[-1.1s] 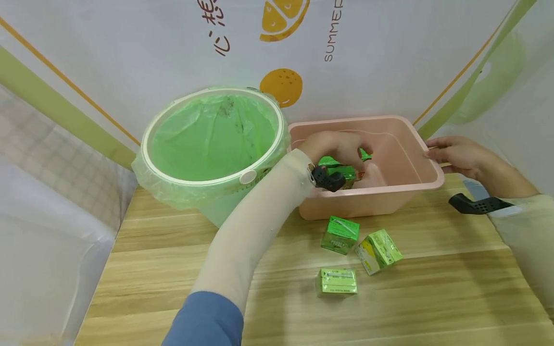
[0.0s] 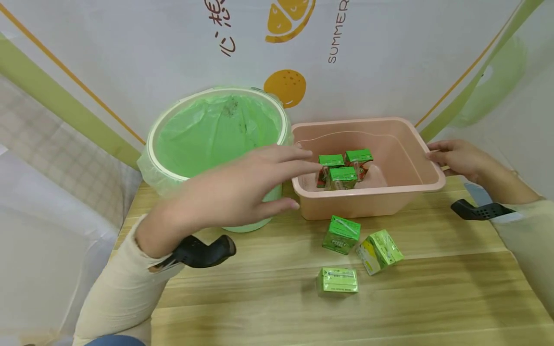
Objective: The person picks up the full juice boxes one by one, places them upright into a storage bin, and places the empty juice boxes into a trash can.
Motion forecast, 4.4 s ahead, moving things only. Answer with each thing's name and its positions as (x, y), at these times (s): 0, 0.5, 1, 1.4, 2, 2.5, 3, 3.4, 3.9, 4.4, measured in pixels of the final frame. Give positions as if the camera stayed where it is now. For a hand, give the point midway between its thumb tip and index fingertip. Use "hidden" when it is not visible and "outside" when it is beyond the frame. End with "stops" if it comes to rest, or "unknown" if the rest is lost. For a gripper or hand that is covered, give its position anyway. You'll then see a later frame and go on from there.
yellow-green pear juice box with straw: (379, 252) (379, 252) (379, 252) (379, 252) (380, 254) (382, 257) (394, 255) (405, 226) (378, 160) (326, 96)
left hand: (305, 188) (177, 127) (139, 131) (152, 138) (152, 140) stops
right hand: (422, 150) (439, 150) (453, 168) (430, 209) (384, 248) (375, 247) (385, 241) (397, 211) (369, 138) (309, 66)

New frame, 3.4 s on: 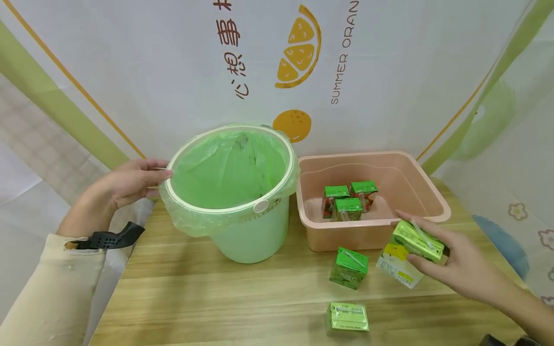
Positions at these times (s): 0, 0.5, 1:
yellow-green pear juice box with straw: (409, 253) (379, 189) (329, 132)
right hand: (400, 238) (368, 169) (313, 108)

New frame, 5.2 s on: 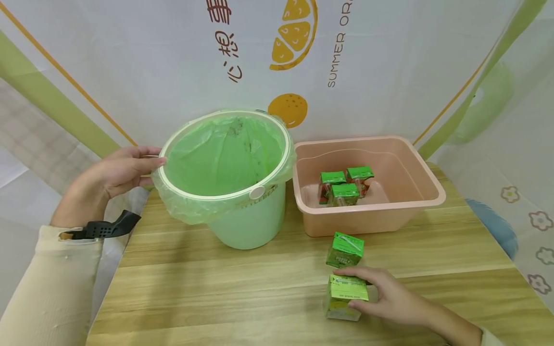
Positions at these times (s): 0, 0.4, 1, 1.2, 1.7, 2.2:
yellow-green pear juice box: (346, 297) (355, 275) (359, 225) (355, 198) (299, 149) (248, 129)
right hand: (338, 290) (347, 266) (346, 209) (339, 180) (283, 125) (225, 102)

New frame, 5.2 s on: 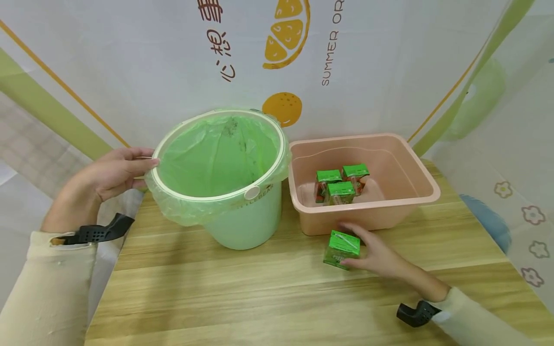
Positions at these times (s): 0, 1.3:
bright green juice box: (342, 250) (347, 177)
right hand: (335, 243) (335, 166)

